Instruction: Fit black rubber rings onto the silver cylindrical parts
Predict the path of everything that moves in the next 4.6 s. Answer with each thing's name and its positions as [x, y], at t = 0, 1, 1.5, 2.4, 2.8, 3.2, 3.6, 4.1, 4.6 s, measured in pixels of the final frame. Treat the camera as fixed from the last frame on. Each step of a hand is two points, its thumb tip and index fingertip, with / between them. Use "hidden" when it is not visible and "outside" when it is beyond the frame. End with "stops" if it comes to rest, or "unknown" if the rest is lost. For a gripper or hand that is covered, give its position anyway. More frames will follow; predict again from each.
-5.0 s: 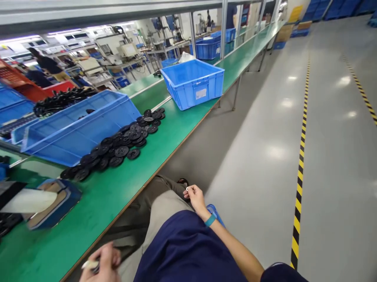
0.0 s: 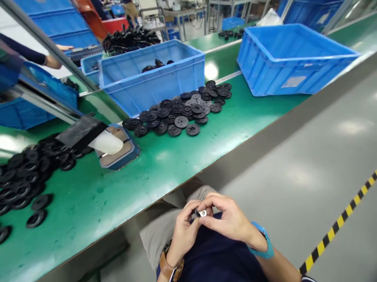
black cylindrical part with white shaft: [196, 214] [180, 217] [179, 217] [179, 219] [179, 221] [178, 224] [179, 227] stops
small white ring: [203, 213] [183, 206] [186, 198] [184, 211] [181, 217] [186, 214] [188, 218] [183, 226] [184, 224]
left hand: [204, 215]/[206, 208] [185, 219]/[186, 211] [184, 219]/[184, 212] [185, 220]/[185, 213] [186, 221]/[186, 214] [186, 224]/[184, 216] [185, 228]/[183, 217] [189, 230]/[187, 219] [186, 231]/[185, 218]
right hand: [200, 218]/[198, 212] [179, 210]/[180, 206] [186, 195]/[185, 198] [181, 217]/[183, 210] [180, 220]/[178, 216] [188, 217]/[183, 213] [190, 219]/[185, 217] [185, 228]/[180, 219] [185, 225]/[183, 224]

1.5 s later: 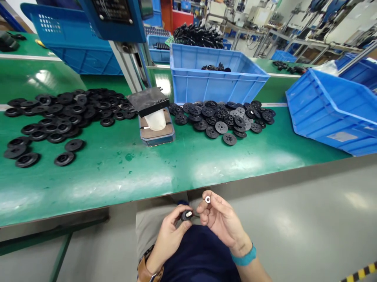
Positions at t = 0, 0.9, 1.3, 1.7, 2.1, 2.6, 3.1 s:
black cylindrical part with white shaft: [186, 215] [188, 216] [188, 218] [186, 221] [185, 224] [188, 227] [189, 226]
small white ring: [208, 200] [201, 212] [195, 216] [200, 216] [200, 219] [193, 225] [194, 225]
left hand: [191, 219]/[191, 212] [194, 220]/[194, 213] [196, 222]/[196, 215] [194, 225]/[194, 216] [191, 228]/[192, 217] [197, 232]/[196, 221] [193, 232]/[196, 218]
right hand: [211, 197]/[205, 200] [198, 217]/[200, 210] [194, 219]/[193, 214] [201, 219]/[197, 213] [201, 222]/[198, 218] [194, 229]/[193, 217] [196, 226]/[194, 224]

